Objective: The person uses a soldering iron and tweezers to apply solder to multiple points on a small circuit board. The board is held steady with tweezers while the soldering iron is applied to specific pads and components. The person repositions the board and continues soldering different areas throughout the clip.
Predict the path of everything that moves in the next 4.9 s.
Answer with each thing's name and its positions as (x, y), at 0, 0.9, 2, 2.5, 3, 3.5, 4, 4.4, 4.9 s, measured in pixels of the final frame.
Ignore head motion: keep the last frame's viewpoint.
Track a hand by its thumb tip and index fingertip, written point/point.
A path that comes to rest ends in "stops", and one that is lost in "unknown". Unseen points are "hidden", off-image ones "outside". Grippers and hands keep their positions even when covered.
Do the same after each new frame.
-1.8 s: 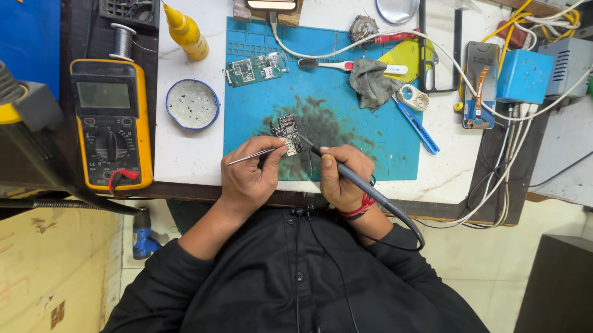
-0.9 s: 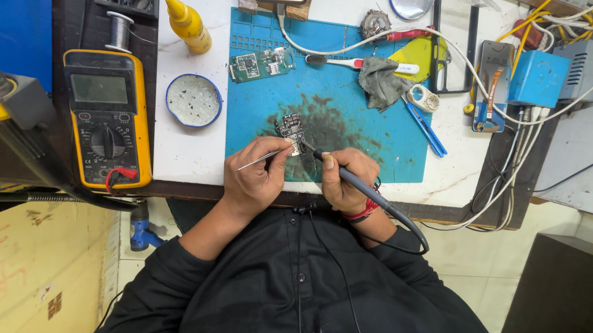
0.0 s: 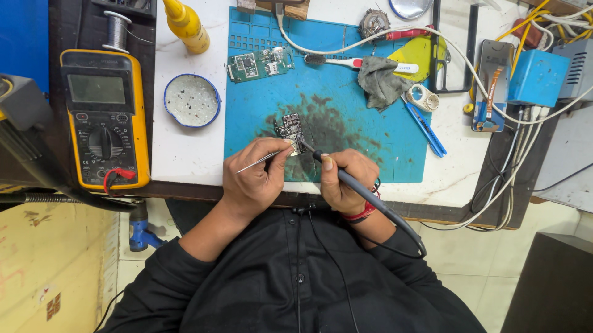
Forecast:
grey soldering iron: (348, 179) (345, 182) (354, 174) (358, 164) (357, 165) (357, 166) (357, 167) (357, 167) (350, 183)
metal tweezers: (262, 159) (262, 161) (267, 168) (269, 170) (268, 169) stops
right hand: (326, 155)/(331, 162) (325, 158)/(328, 164) (333, 150)/(334, 157) (339, 145)/(337, 151) (339, 146)/(337, 150) (338, 147)/(336, 153) (339, 147)/(338, 153) (339, 146)/(338, 153) (329, 161)/(337, 157)

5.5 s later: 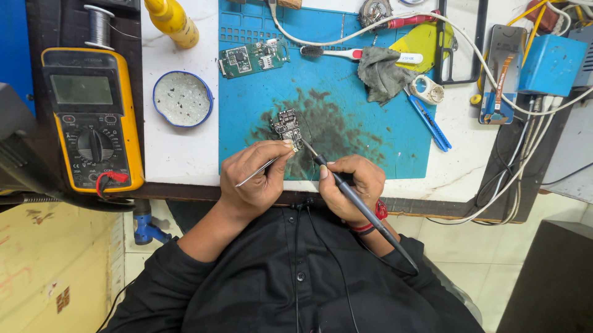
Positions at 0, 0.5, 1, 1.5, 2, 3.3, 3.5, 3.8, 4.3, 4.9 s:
grey soldering iron: (345, 187) (344, 187) (345, 186) (352, 183) (315, 173) (368, 135) (365, 140) (358, 141) stops
metal tweezers: (261, 167) (261, 167) (262, 167) (261, 165) (226, 164) (277, 60) (273, 56) stops
small dark circuit board: (286, 129) (285, 129) (287, 129) (287, 130) (288, 148) (285, 114) (285, 110) stops
left hand: (290, 152)/(285, 148) (290, 151)/(285, 149) (291, 151)/(286, 148) (289, 152)/(284, 148) (259, 157)/(250, 147) (295, 87)/(292, 85) stops
right hand: (324, 167)/(332, 166) (324, 166)/(332, 165) (324, 166)/(332, 165) (331, 164)/(334, 155) (297, 172)/(295, 132) (336, 126)/(339, 123) (330, 132)/(339, 128) (326, 134)/(335, 130) stops

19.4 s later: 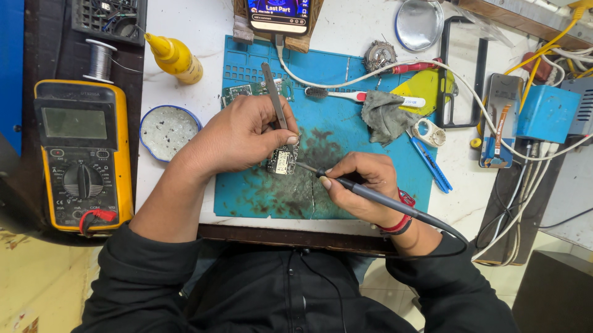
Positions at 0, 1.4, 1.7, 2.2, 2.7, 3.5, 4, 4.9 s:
grey soldering iron: (357, 188) (356, 187) (356, 188) (355, 189) (355, 189) (353, 200) (345, 210) (342, 211)
right hand: (326, 180)/(334, 178) (327, 178)/(334, 177) (326, 180)/(334, 178) (325, 181)/(331, 180) (325, 181)/(331, 179) (323, 188)/(327, 184) (321, 193)/(321, 191) (319, 194)/(321, 192)

